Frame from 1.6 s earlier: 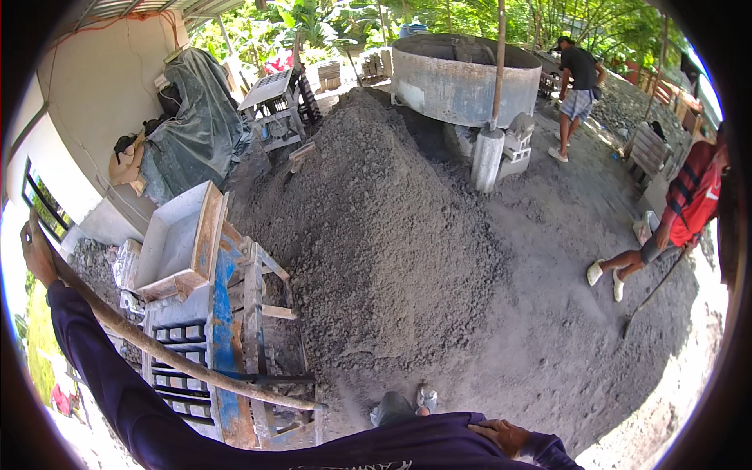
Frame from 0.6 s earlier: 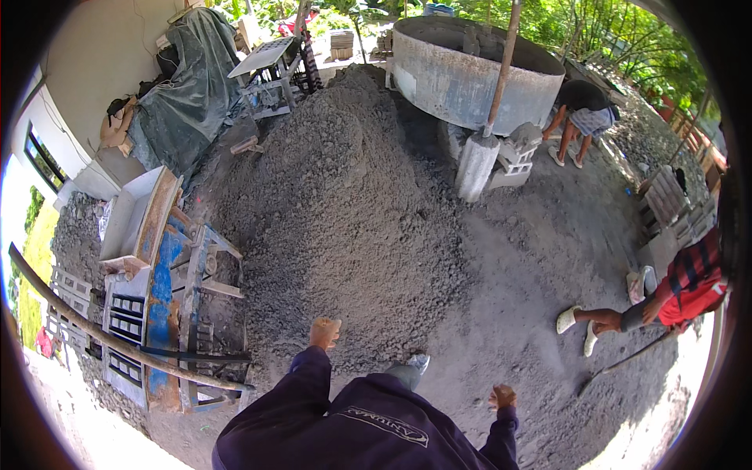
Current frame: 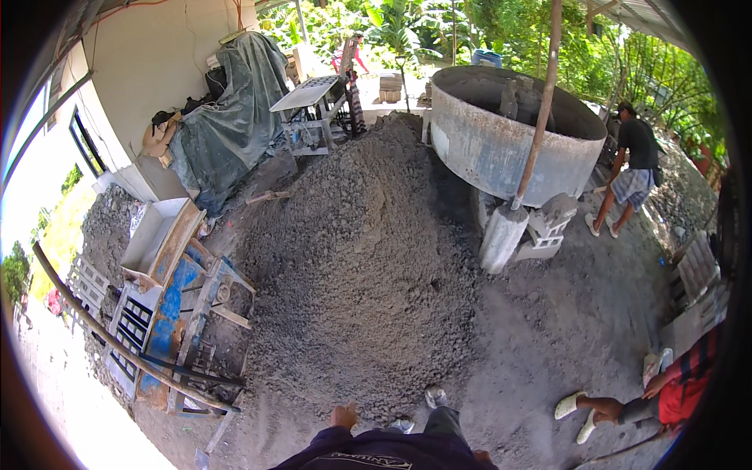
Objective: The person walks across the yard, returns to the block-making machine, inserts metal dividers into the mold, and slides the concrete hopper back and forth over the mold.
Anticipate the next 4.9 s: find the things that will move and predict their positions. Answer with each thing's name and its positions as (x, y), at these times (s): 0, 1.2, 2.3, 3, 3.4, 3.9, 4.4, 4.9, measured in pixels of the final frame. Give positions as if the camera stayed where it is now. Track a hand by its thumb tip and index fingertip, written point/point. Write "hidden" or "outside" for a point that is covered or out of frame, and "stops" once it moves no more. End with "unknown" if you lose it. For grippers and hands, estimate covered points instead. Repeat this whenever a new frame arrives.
left hand: (352, 404)/(349, 412) (330, 424)/(338, 432) (340, 414)/(344, 415) (330, 409)/(334, 416) (327, 412)/(330, 416) (334, 408)/(336, 413) (332, 420)/(329, 417) (341, 419)/(342, 413)
right hand: (469, 447)/(468, 451) (466, 377)/(466, 384) (459, 397)/(461, 394) (462, 409)/(462, 405) (458, 405)/(457, 401) (457, 406)/(455, 402) (457, 406)/(457, 402) (471, 411)/(471, 410)

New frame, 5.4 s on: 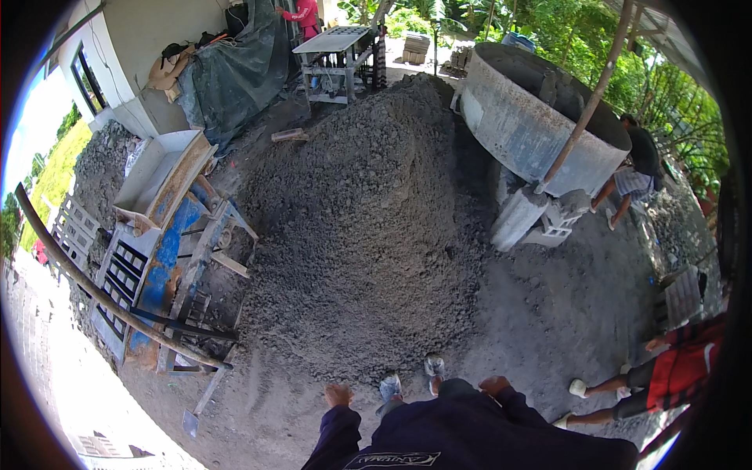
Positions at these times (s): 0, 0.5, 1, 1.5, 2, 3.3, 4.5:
left hand: (345, 383)/(345, 387) (342, 401)/(337, 398) outside outside outside outside outside
right hand: (480, 387)/(482, 386) (482, 377)/(483, 374) (456, 357)/(457, 353) (430, 397)/(433, 390) (345, 417)/(348, 409) (225, 444)/(232, 440) (180, 423)/(186, 425)

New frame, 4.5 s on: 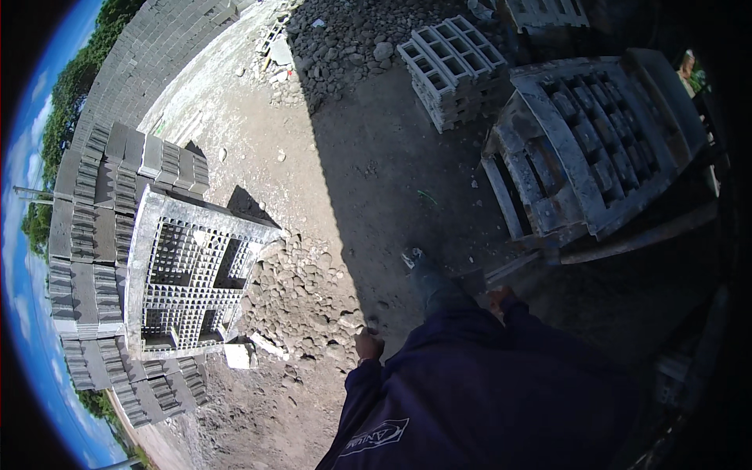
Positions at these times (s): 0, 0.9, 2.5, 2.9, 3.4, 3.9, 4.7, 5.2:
left hand: (374, 338)/(373, 334) (294, 198)/(290, 203) (357, 3)/(356, 8) (364, 2)/(363, 6) (376, 8)/(374, 9) outside outside outside
right hand: (485, 294)/(489, 301) (411, 178)/(420, 181) (402, 77)/(402, 80) (407, 35)/(408, 42) (410, 40)/(408, 46) (429, 26)/(428, 34) (482, 23)/(481, 32) (476, 23)/(474, 29)

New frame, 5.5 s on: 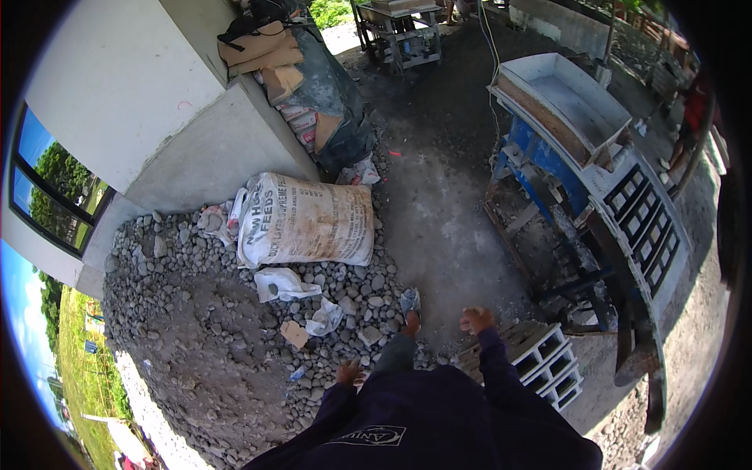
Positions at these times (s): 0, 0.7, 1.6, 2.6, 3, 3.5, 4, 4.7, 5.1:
left hand: (357, 360)/(360, 364) (346, 280)/(346, 283) (351, 198)/(353, 204) (393, 88)/(394, 93) (405, 102)/(405, 106) (401, 99)/(402, 104) (414, 100)/(414, 105) (412, 98)/(412, 103) (409, 102)/(408, 106)
right hand: (467, 310)/(467, 312) (466, 277)/(469, 285) (461, 98)/(466, 102) (511, 64)/(523, 63) stops

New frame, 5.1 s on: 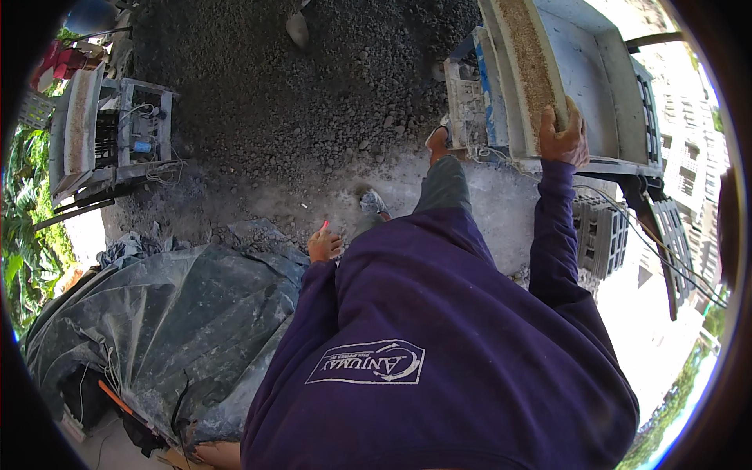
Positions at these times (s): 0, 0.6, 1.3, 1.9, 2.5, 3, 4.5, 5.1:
left hand: (326, 227)/(331, 229) (317, 213)/(323, 215) (329, 231)/(334, 231) (334, 234)/(340, 234) (332, 239)/(338, 240) (332, 243)/(338, 243) (335, 228)/(342, 231) (316, 232)/(318, 235)

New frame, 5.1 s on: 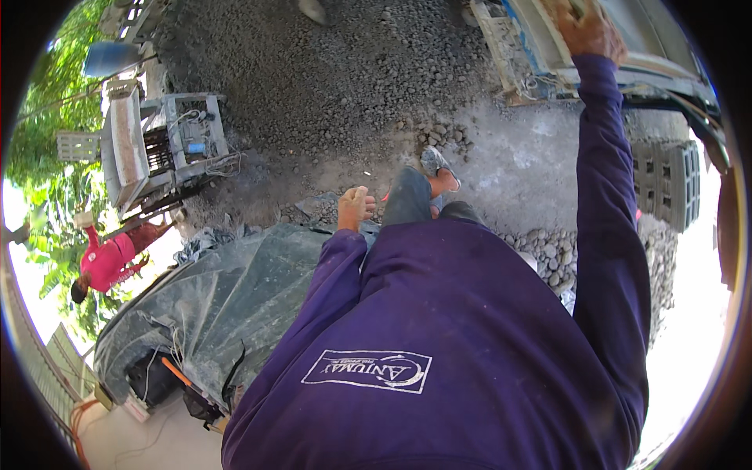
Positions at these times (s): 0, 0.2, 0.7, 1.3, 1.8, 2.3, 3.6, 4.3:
left hand: (363, 190)/(367, 193) (354, 206)/(357, 209) (359, 184)/(362, 188) (379, 168)/(381, 173) (384, 155)/(384, 161) (425, 78)/(428, 80) outside outside
right hand: (568, 2)/outside (570, 4)/outside (570, 6)/outside (566, 6)/outside (560, 6)/outside (566, 7)/outside (467, 331)/(461, 330) (508, 250)/(505, 248)

